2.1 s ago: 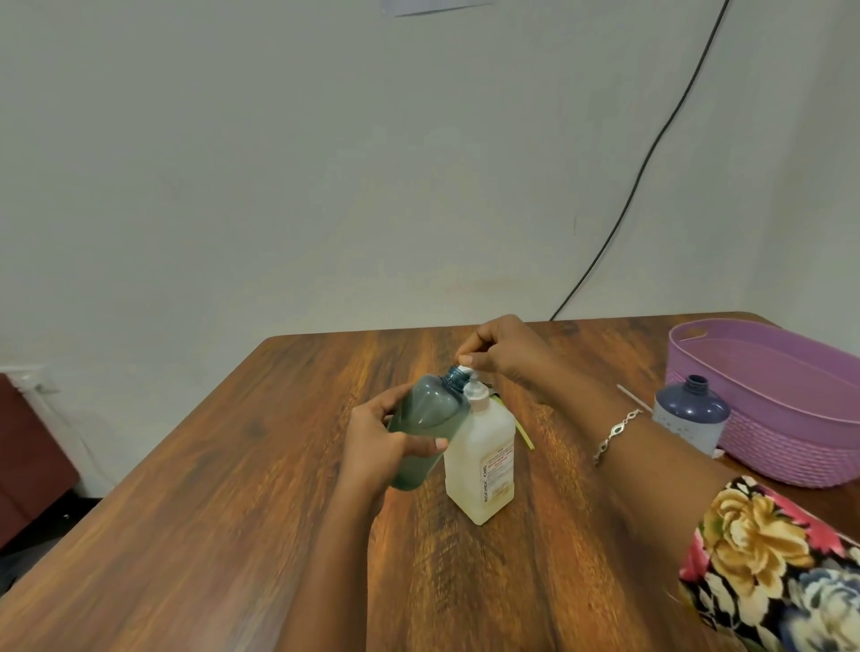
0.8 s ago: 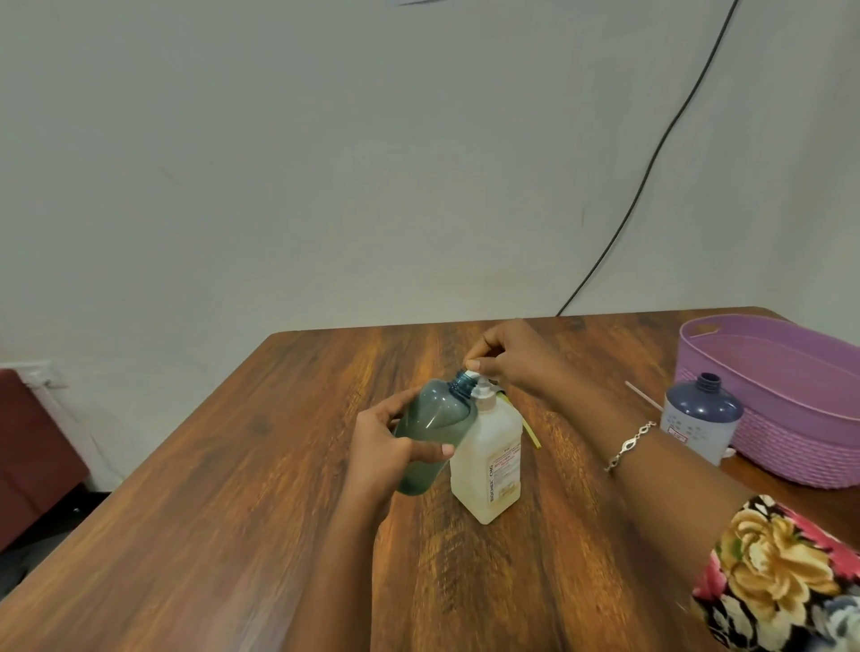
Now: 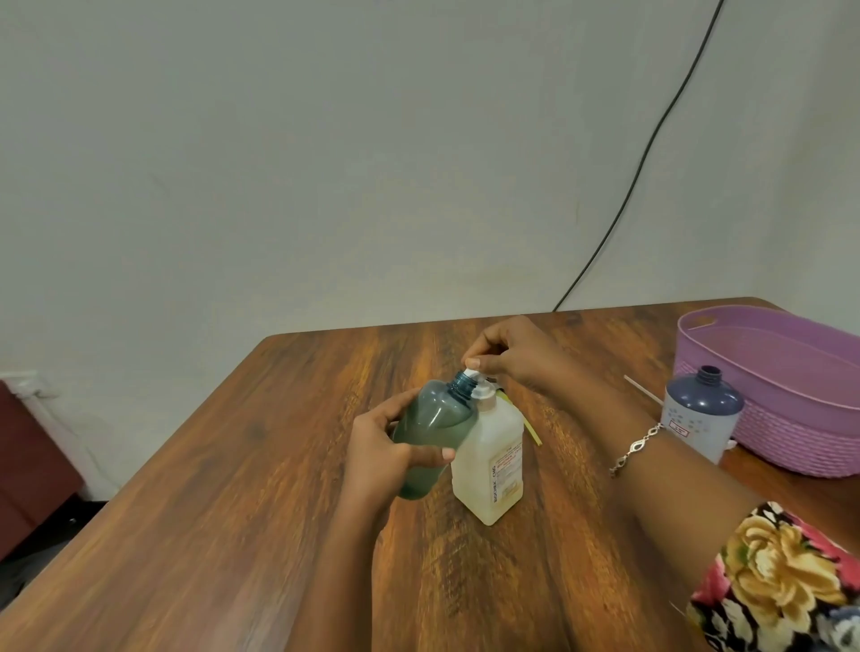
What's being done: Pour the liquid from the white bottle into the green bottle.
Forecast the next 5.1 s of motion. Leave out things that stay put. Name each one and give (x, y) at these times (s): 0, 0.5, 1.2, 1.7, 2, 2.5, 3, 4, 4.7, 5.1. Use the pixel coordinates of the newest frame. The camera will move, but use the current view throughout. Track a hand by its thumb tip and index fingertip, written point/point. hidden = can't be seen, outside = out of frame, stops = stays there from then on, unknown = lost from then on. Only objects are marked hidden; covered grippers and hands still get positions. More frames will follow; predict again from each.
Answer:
green translucent bottle: (433, 434) (434, 435) (432, 439) (435, 441) (433, 437) (434, 434) (434, 431) (429, 447) (414, 435) (394, 432)
left hand: (456, 457)/(434, 388) (458, 456)/(435, 389) (458, 457)/(433, 390) (461, 459)/(435, 392) (457, 456)/(433, 390) (457, 454)/(433, 388) (458, 452)/(433, 386) (450, 468)/(423, 402) (434, 457)/(397, 398) (410, 457)/(372, 398)
right hand: (465, 364)/(463, 364) (466, 365)/(462, 360) (466, 364)/(460, 362) (466, 368)/(459, 363) (465, 365)/(452, 360) (465, 360)/(459, 358) (464, 362)/(460, 359) (464, 352)/(459, 351) (453, 358)/(447, 349) (441, 377)/(437, 352)

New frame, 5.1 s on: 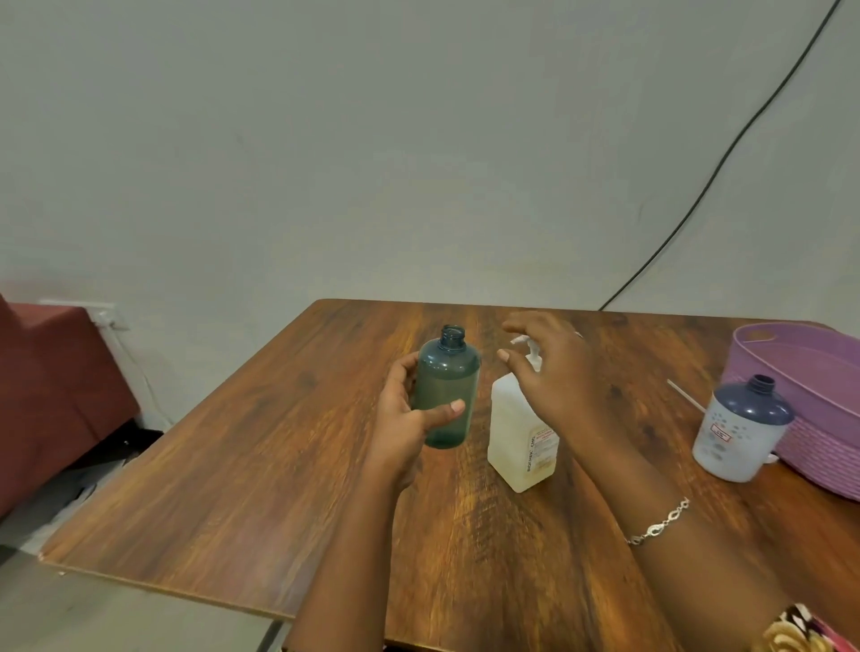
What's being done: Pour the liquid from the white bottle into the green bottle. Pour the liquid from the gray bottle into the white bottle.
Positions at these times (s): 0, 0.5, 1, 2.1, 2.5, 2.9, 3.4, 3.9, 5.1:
green translucent bottle: (445, 391) (411, 407) (353, 424) (333, 434) stops
gray bottle with dark blue top: (742, 430) (742, 430) (742, 430) (742, 430) (742, 430) (742, 430) (742, 430) (722, 427) (662, 430)
left hand: (463, 410)/(432, 354) (420, 429)/(399, 372) (348, 446)/(340, 397) (334, 446)/(276, 395) (376, 474)/(343, 418) (492, 504)/(481, 437) (684, 493)/(674, 424) (814, 470)/(732, 393) (742, 466)/(665, 397)
right hand: (502, 342)/(500, 319) (393, 416)/(419, 363) (327, 438)/(352, 389) (326, 445)/(349, 401) (376, 470)/(384, 427) (490, 498)/(485, 453) (686, 490)/(678, 449) (770, 462)/(809, 427) (743, 456)/(739, 429)

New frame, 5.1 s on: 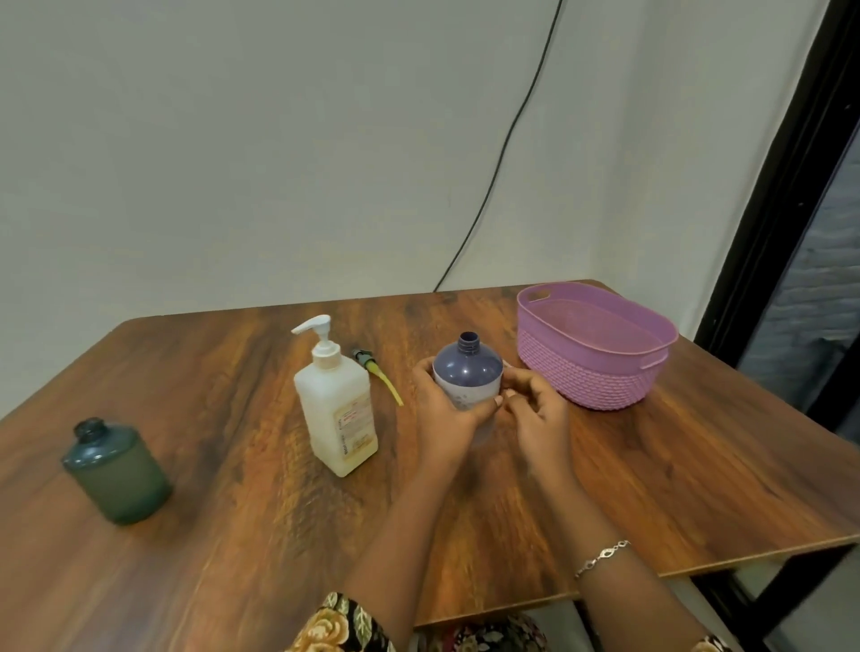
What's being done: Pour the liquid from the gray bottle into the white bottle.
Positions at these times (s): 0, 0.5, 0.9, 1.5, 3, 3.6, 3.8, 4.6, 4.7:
gray bottle with dark blue top: (468, 386) (345, 427) (289, 433) (294, 415) (287, 407) (296, 402) stops
left hand: (503, 401)/(445, 355) (367, 441)/(300, 390) (302, 433)/(233, 396) (307, 407)/(247, 370) (306, 395)/(262, 353) stops
right hand: (506, 392)/(497, 370) (391, 340)/(380, 334) (320, 302)/(313, 299) (308, 317)/(309, 311) (320, 315)/(302, 321) (330, 316)/(310, 323) (331, 333)/(311, 340) (340, 318)/(312, 325) (338, 326)/(315, 335)

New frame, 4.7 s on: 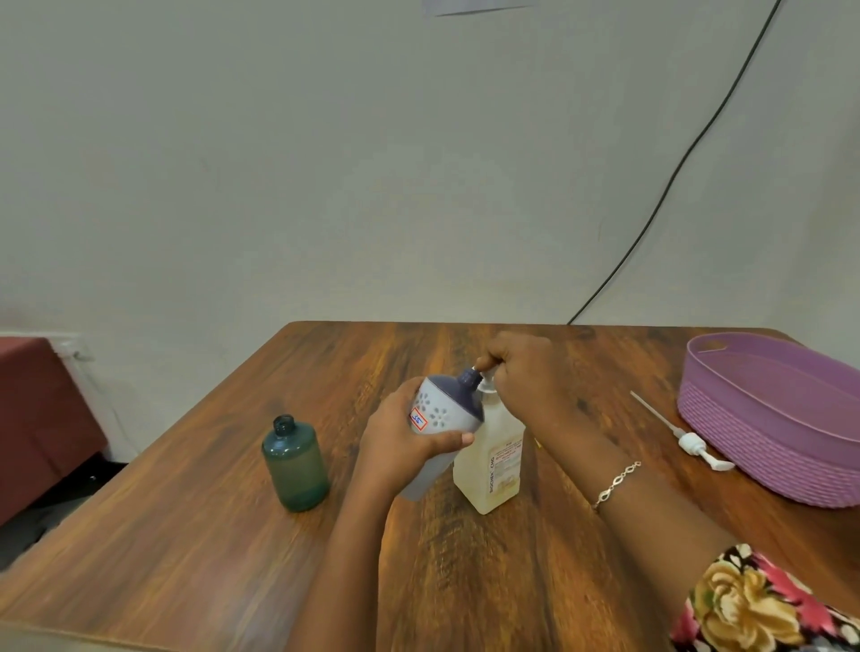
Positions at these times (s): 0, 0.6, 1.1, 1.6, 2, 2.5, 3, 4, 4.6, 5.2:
gray bottle with dark blue top: (442, 432) (434, 438) (433, 438) (435, 439) (434, 439) (432, 440) (431, 445) (431, 446) (430, 445) (433, 434)
left hand: (471, 433)/(433, 379) (463, 437)/(425, 383) (460, 435)/(420, 383) (461, 434)/(423, 383) (461, 434)/(423, 383) (464, 438)/(423, 389) (464, 446)/(422, 395) (463, 445)/(429, 397) (460, 443)/(425, 395) (465, 433)/(426, 385)

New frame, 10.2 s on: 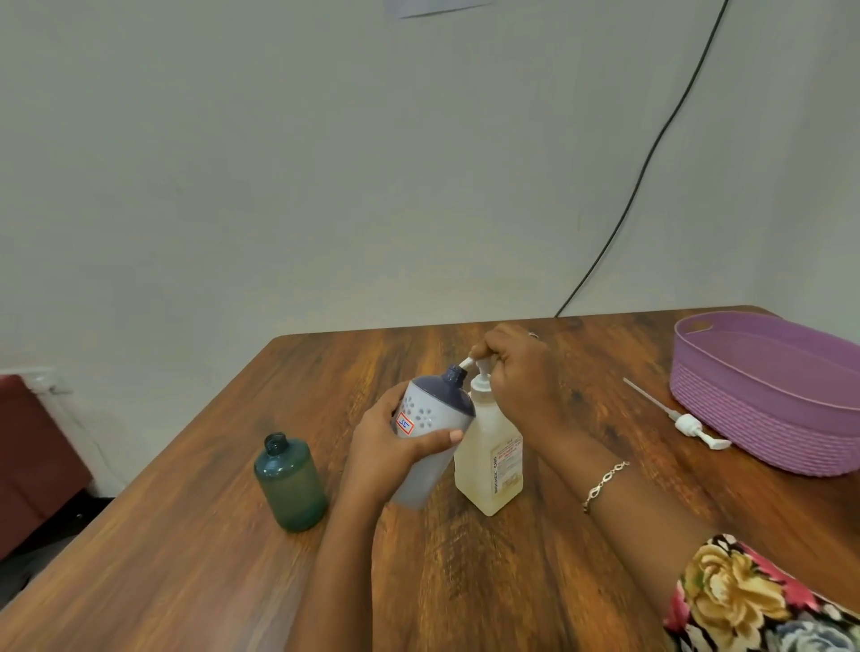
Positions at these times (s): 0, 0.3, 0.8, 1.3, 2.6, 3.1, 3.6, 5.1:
right hand: (492, 347)/(477, 358) (493, 370)/(474, 373) (491, 360)/(474, 371) stops

